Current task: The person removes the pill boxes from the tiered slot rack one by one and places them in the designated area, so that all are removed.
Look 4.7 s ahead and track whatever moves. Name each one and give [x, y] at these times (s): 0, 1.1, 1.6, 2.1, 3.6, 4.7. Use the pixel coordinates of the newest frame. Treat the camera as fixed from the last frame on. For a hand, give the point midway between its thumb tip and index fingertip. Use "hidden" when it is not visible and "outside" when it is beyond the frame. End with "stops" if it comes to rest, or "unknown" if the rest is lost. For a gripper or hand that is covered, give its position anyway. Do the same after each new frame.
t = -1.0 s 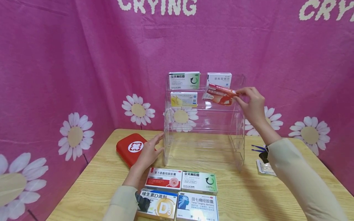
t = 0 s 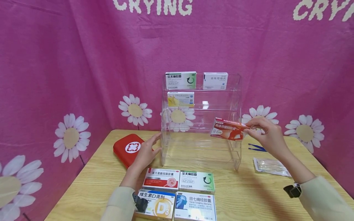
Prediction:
red pill box: [228, 130] [234, 171] [234, 180] [232, 184] stops
right hand: [244, 128] [246, 164] [244, 170] [239, 173] [230, 131] [194, 98]

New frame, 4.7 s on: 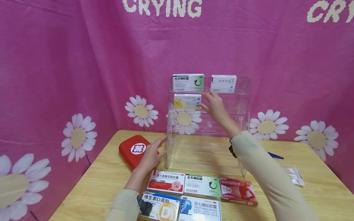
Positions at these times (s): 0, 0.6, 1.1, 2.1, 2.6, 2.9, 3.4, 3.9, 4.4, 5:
yellow and white pill box: [188, 102] [187, 102] [189, 100] [210, 94] [230, 113] [242, 128] [260, 154] [276, 175] [277, 189] [276, 194]
right hand: [201, 100] [199, 101] [202, 100] [224, 97] [246, 115] [258, 128] [276, 154] [289, 172] [290, 182] [285, 184]

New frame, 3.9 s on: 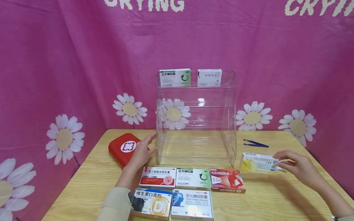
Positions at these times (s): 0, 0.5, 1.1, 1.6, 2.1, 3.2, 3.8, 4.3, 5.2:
yellow and white pill box: [260, 163] [262, 176] [261, 180] [260, 181] stops
right hand: [272, 159] [274, 168] [269, 171] [267, 172] [267, 167] [237, 99] [222, 77] [218, 78] [219, 74]

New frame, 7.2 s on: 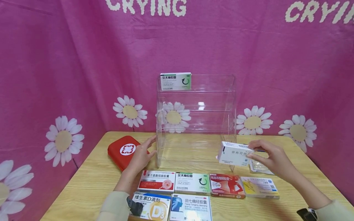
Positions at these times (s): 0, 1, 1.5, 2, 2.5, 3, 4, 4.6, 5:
white pill box with blue logo: [235, 154] [234, 204] [233, 210] [232, 210] [232, 210] [230, 206] stops
right hand: [247, 151] [243, 193] [240, 197] [239, 199] [239, 199] [238, 182] [211, 102] [195, 81] [191, 78]

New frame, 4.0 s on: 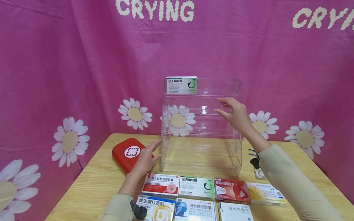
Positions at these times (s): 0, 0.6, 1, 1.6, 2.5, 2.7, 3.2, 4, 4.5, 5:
green and white pill box: [182, 85] [182, 85] [182, 86] [182, 86] [195, 76] [201, 76] [219, 89] [243, 119] [260, 147] [273, 178]
right hand: [217, 106] [201, 85] [197, 82] [196, 83] [212, 78] [218, 79] [237, 91] [262, 119] [280, 146] [291, 173]

